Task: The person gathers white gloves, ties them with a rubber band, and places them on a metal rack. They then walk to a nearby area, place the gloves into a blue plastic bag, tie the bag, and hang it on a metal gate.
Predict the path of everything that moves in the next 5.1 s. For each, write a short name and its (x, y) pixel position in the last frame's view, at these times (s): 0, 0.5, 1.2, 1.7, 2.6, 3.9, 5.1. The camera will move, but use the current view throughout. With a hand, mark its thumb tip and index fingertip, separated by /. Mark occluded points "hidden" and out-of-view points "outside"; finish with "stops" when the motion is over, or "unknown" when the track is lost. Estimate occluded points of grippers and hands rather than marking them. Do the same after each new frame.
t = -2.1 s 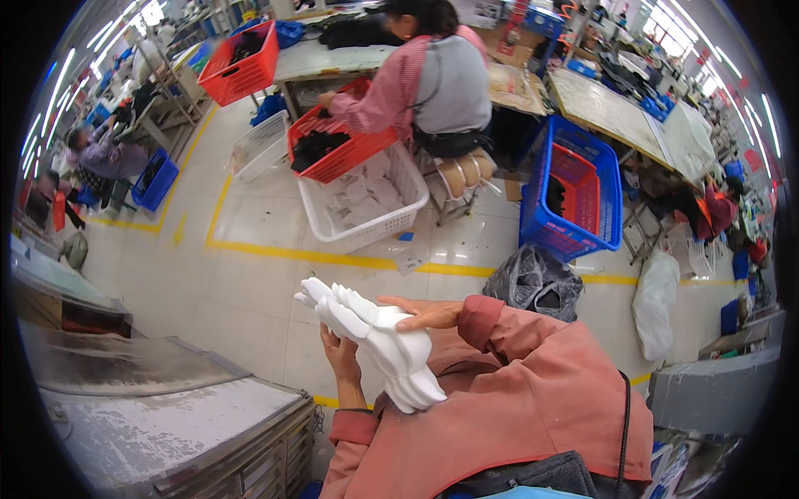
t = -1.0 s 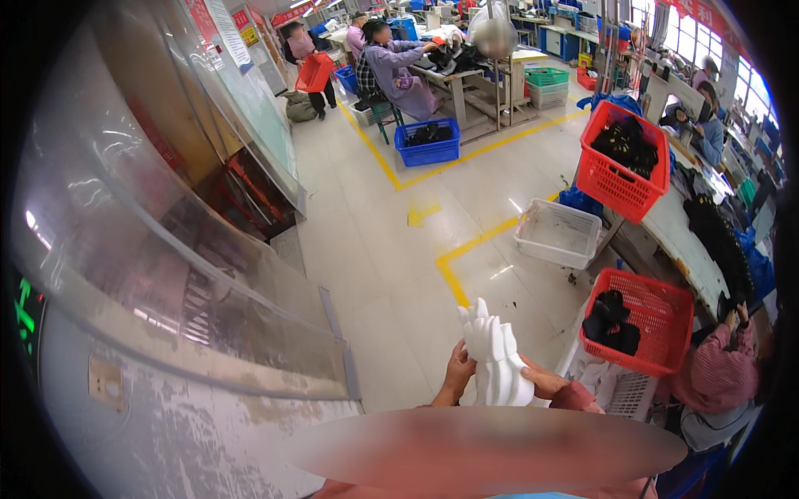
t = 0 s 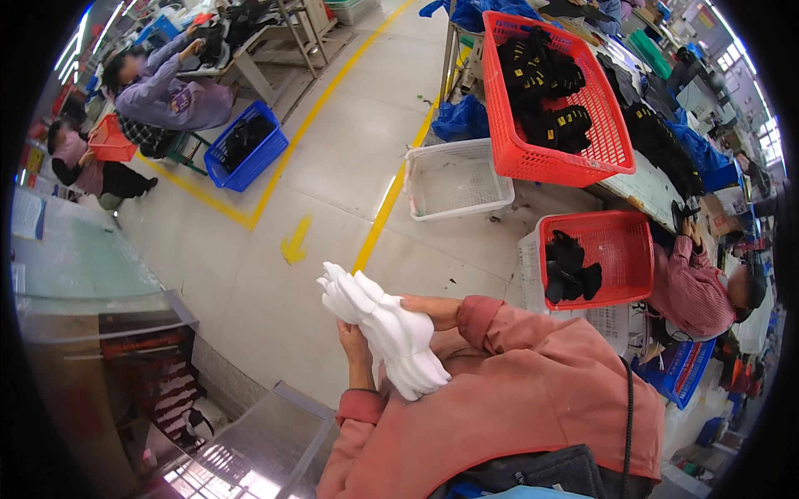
stack of white glove-like pieces: (385, 329) (329, 229) (376, 115) hidden hidden (351, 106) (359, 301)
blue plastic bag: (461, 120) (461, 120) (461, 120) (461, 120) (406, 98) (367, 23) (471, 270)
left hand: (356, 311)/(351, 301) (321, 208)/(322, 198) (338, 124)/(337, 126) (408, 141)/(417, 137) (380, 83)/(384, 84) (336, 33)/(347, 38) (400, 348)/(411, 379)
right hand: (400, 299)/(376, 306) (348, 207)/(334, 215) (397, 108)/(385, 116) unknown

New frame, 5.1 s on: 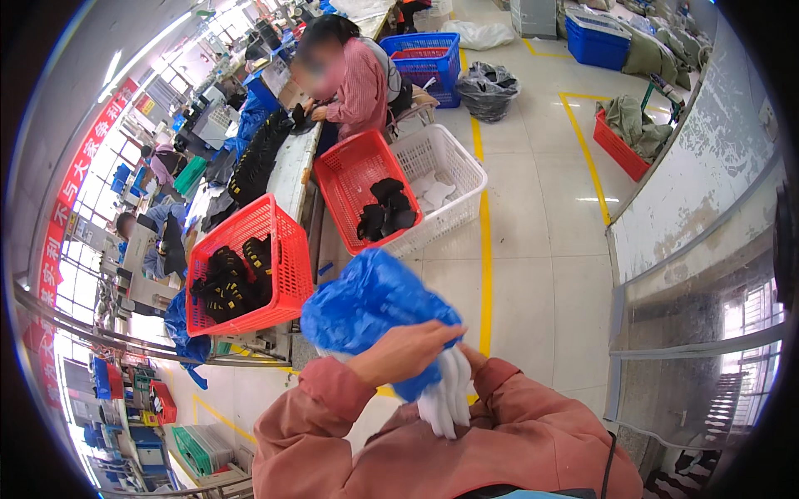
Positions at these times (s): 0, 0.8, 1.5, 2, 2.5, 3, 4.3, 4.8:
stack of white glove-like pieces: (443, 393) (482, 256) (525, 176) (546, 149) (507, 117) (508, 107) (511, 85) (526, 120)
blue plastic bag: (375, 312) (480, 173) (511, 150) (528, 125) (492, 125) (500, 115) (508, 90) (517, 81)
left hand: (436, 351)/(461, 330) (459, 217)/(455, 186) (498, 158)/(496, 154) (531, 126)/(534, 125) (493, 93)/(498, 97) (483, 94)/(487, 94) (462, 113)/(462, 116) (522, 111)/(510, 115)
right hand: (443, 343)/(420, 348) (517, 220)/(493, 216) (551, 166)/(533, 161) (557, 148)/(547, 144) (520, 135)/(516, 140) (528, 118)/(533, 117) (540, 59)/(536, 56) (529, 41)/(522, 38)

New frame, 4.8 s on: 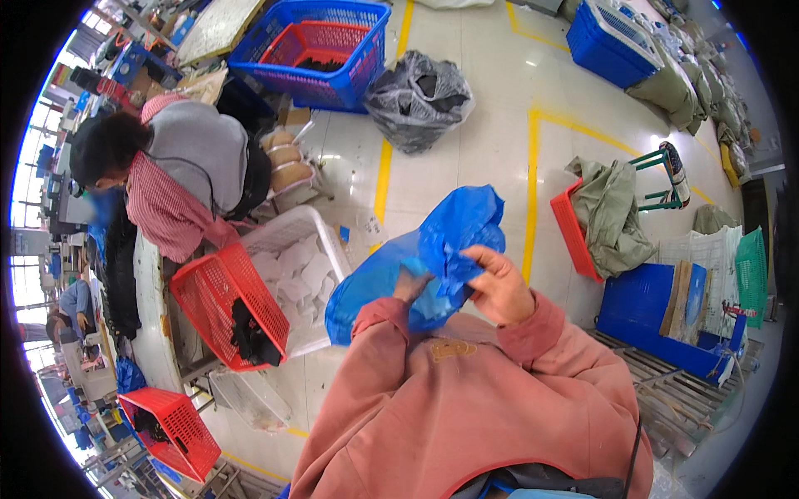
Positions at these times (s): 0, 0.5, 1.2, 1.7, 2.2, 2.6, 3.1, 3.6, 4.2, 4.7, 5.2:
stack of white glove-like pieces: (427, 284) (444, 242) (471, 196) (514, 154) (554, 122) (560, 92) (533, 33) (569, 40) (580, 37) (584, 23) outside
blue plastic bag: (422, 267) (457, 224) (486, 141) (540, 107) (575, 86) (572, 53) (561, 26) (598, 32) (614, 23) (610, 13) (639, 5)
left hand: (427, 268)/(409, 257) (435, 246)/(419, 235) (464, 177)/(467, 178) (509, 130)/(514, 138) (550, 105)/(560, 111) (558, 75)/(565, 85) (531, 28)/(536, 35) (579, 38)/(573, 47) (589, 39)/(590, 44) (592, 28)/(594, 28) (579, 17)/(567, 14)
right hand: (469, 278)/(456, 256) (538, 192)/(532, 172) (543, 136)/(535, 114) (594, 101)/(588, 87) (617, 81)/(613, 67) (615, 42)/(613, 32) (611, 38)/(609, 33) (607, 18)/(601, 12) outside outside (652, 18)/(648, 13)

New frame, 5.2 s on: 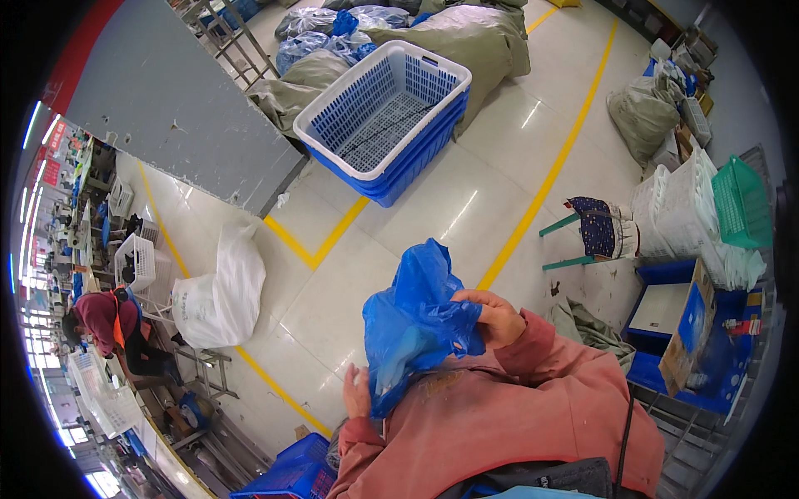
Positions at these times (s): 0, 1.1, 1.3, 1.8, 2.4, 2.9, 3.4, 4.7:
stack of white glove-like pieces: (397, 368) (407, 196) (408, 208) (427, 187) (421, 139) (408, 102) (410, 34) (400, 118)
blue plastic bag: (416, 324) (422, 187) (431, 194) (437, 178) (425, 135) (412, 97) (419, 30) (421, 83)
left hand: (371, 373)/(352, 364) (360, 220)/(356, 225) (369, 247)/(358, 242) (343, 216)/(339, 221) (359, 181)/(356, 200) (342, 148)/(348, 149) (323, 79)/(332, 93) (400, 50)/(388, 53)
right hand: (468, 309)/(447, 301) (498, 176)/(489, 175) (496, 171)/(486, 168) (504, 162)/(492, 171) (484, 88)/(472, 101) (475, 56)/(468, 60) outside/(477, 2) (390, 119)/(390, 124)

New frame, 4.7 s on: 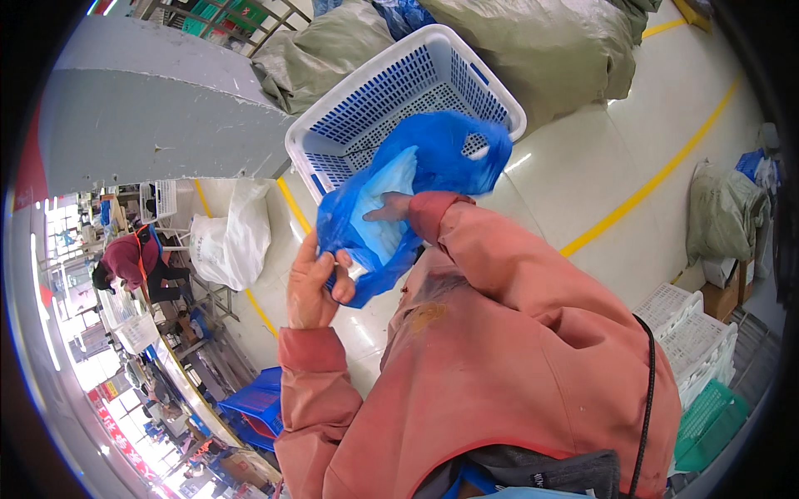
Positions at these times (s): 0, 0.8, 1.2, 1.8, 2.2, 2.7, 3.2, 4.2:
stack of white glove-like pieces: (385, 206) (378, 243) (378, 217) (420, 215) (396, 203) (405, 205) (403, 207) hidden
blue plastic bag: (406, 200) (397, 225) (394, 213) (427, 204) (410, 201) (384, 206) (378, 214) (407, 213)
left hand: (324, 256)/(324, 219) (321, 266)/(316, 236) (305, 263)/(298, 240) (365, 276)/(353, 247) (329, 266)/(323, 243) (318, 297)/(303, 266) (312, 311)/(290, 273) (322, 283)/(315, 272)
right hand: (363, 220)/(375, 203) (362, 248)/(376, 229) (376, 214)/(384, 215) (423, 190)/(441, 194) (510, 181)/(520, 161) (500, 163)/(490, 143) (467, 160)/(455, 140) (472, 159)/(459, 144)

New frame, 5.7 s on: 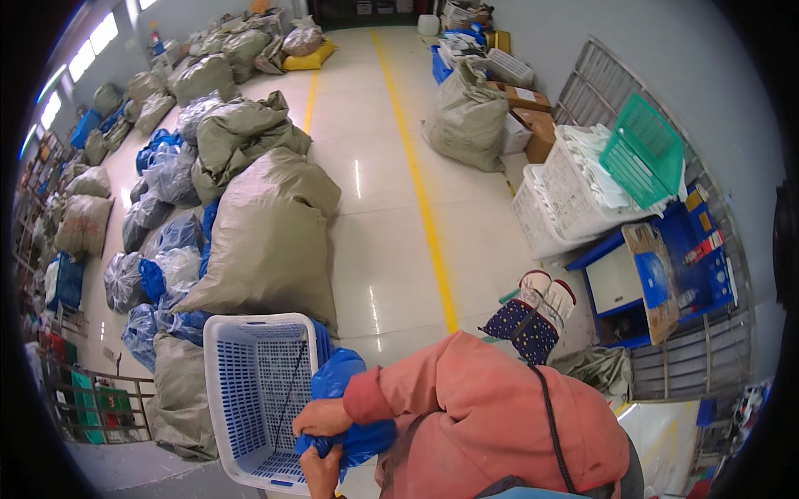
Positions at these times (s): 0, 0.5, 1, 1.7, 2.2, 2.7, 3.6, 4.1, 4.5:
blue plastic bag: (347, 409) (329, 416) (360, 408) (360, 366) (383, 368) (398, 284) (389, 194) (320, 210) (350, 183)
left hand: (337, 444)/(332, 439) (315, 433)/(312, 421) (336, 425)/(341, 414) (331, 397)/(319, 390) (329, 404)/(329, 399) (358, 309)/(353, 300) (370, 188)/(374, 188) (339, 179)/(336, 191) (360, 196)/(338, 181)
right hand: (308, 434)/(303, 437) (306, 410)/(301, 412) (300, 386)/(297, 381) (360, 367)/(353, 368) (403, 336)/(396, 332) (404, 276)/(396, 271) (380, 204)/(370, 189) (350, 196)/(334, 186) (363, 181)/(341, 187)

